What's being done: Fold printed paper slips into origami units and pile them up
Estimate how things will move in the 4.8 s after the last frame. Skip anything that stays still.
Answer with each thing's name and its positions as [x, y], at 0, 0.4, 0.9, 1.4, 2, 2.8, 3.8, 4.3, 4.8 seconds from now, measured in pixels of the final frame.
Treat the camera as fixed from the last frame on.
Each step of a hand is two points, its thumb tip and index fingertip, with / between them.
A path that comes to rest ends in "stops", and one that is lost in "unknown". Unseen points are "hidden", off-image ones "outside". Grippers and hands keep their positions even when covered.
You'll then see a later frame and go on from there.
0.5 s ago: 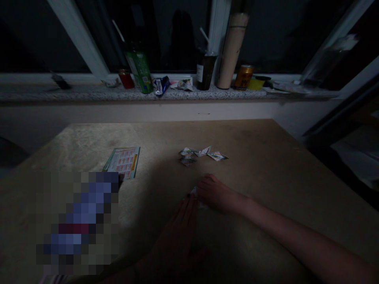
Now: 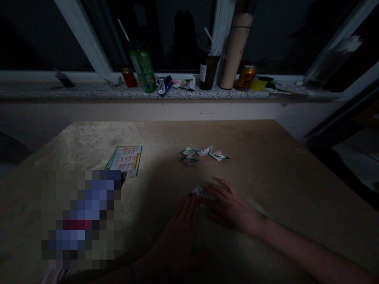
right hand: [209, 215]/[200, 201] [214, 210]/[205, 204] [220, 206]/[212, 203] [224, 209]/[214, 203] [211, 224]/[201, 204] [205, 226]/[196, 204] [218, 212]/[211, 203] [218, 208]/[211, 204] [207, 195]/[210, 196]

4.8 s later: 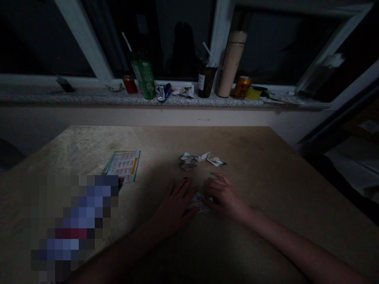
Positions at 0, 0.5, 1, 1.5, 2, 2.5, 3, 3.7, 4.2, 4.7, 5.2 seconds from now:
folded printed paper slip: [198, 204] [197, 203] [195, 200] [199, 193] [194, 197] [193, 196] [196, 199] [196, 201] [200, 201] [202, 209] [202, 205]
left hand: [197, 208]/[199, 189] [198, 209]/[200, 192] [193, 204]/[196, 198] [183, 187]/[189, 177] [201, 205]/[201, 204] [201, 206]/[199, 209] [202, 207]/[201, 209] [201, 203]/[202, 221] [199, 202]/[199, 210] [200, 203]/[201, 214] [200, 200]/[200, 216]
right hand: [205, 201]/[208, 201] [203, 207]/[202, 199] [206, 204]/[206, 203] [217, 200]/[211, 197] [216, 209]/[205, 207] [209, 209]/[205, 204] [205, 208]/[204, 214] [206, 202]/[208, 219] [210, 197]/[213, 213] [208, 196]/[208, 213] [211, 198]/[215, 217]

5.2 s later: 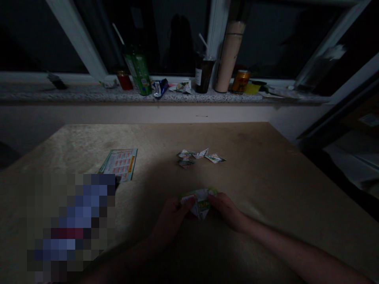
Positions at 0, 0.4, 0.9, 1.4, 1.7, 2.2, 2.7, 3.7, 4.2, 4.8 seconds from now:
left hand: [197, 197]/[197, 214] [194, 198]/[193, 223] [191, 200]/[189, 223] [187, 199]/[190, 220] [191, 209]/[192, 222] [194, 209]/[192, 226] [194, 206]/[188, 224] [191, 203]/[193, 215] [192, 203]/[189, 219] [186, 196]/[185, 211]
right hand: [208, 195]/[213, 214] [207, 193]/[211, 211] [203, 199]/[198, 208] [200, 205]/[197, 206] [201, 204]/[197, 204] [201, 205]/[198, 207] [201, 207]/[195, 210] [201, 208]/[192, 213] [200, 208]/[192, 213] [211, 195]/[207, 201]

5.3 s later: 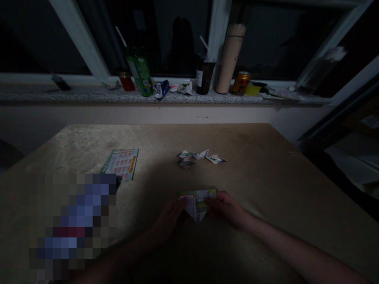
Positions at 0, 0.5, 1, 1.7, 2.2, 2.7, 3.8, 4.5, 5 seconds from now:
folded printed paper slip: [198, 203] [198, 208] [197, 210] [198, 214] [199, 215] [199, 212] [199, 204] [199, 209] [201, 213]
left hand: [187, 197]/[187, 219] [197, 205]/[197, 219] [197, 208]/[198, 217] unknown
right hand: [206, 200]/[208, 212] [204, 206]/[205, 215] [204, 207]/[195, 210] [204, 208]/[193, 207] [205, 209]/[193, 207] [207, 208]/[195, 208] [208, 191]/[213, 208] [204, 201]/[205, 215] [202, 204]/[205, 214]

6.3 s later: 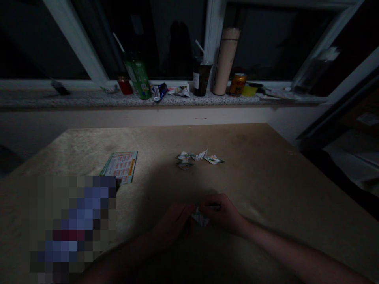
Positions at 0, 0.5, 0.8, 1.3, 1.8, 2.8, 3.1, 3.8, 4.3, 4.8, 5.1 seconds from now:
folded printed paper slip: [201, 215] [198, 209] [198, 206] [199, 207] [197, 205] [196, 212] [195, 211] [196, 198] [196, 194] [194, 197] [193, 196]
left hand: [193, 204]/[191, 232] [189, 198]/[190, 229] [186, 194]/[188, 225] [190, 198]/[192, 222] [185, 195]/[190, 227] [195, 203]/[196, 207] [194, 203]/[197, 207] [188, 196]/[195, 192] [187, 196]/[189, 185] [192, 201]/[192, 207] [192, 200]/[192, 208]
right hand: [198, 208]/[200, 215] [200, 199]/[200, 207] [204, 193]/[204, 204] [204, 195]/[206, 206] [207, 191]/[207, 207] [201, 203]/[209, 219] [200, 206]/[206, 221] [202, 202]/[194, 199] [205, 203]/[198, 193] [206, 207]/[196, 198] [203, 208]/[201, 186]

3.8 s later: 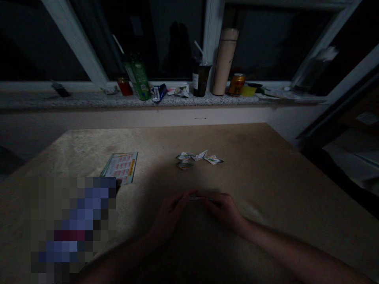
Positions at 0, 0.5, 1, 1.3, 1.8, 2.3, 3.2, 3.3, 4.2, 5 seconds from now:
left hand: [188, 196]/[195, 193] [187, 196]/[189, 185] [192, 201]/[192, 207] [192, 200]/[193, 208] [191, 201]/[193, 211] [193, 198]/[195, 219] [194, 203]/[191, 216] [194, 203]/[191, 214] [195, 204]/[193, 220] [191, 196]/[192, 218]
right hand: [202, 202]/[194, 199] [205, 203]/[198, 193] [206, 207]/[196, 198] [203, 208]/[201, 186] [204, 203]/[206, 222] [203, 198]/[209, 214] [204, 193]/[205, 219] [205, 192]/[204, 220] [202, 203]/[204, 214] [205, 199]/[215, 211]

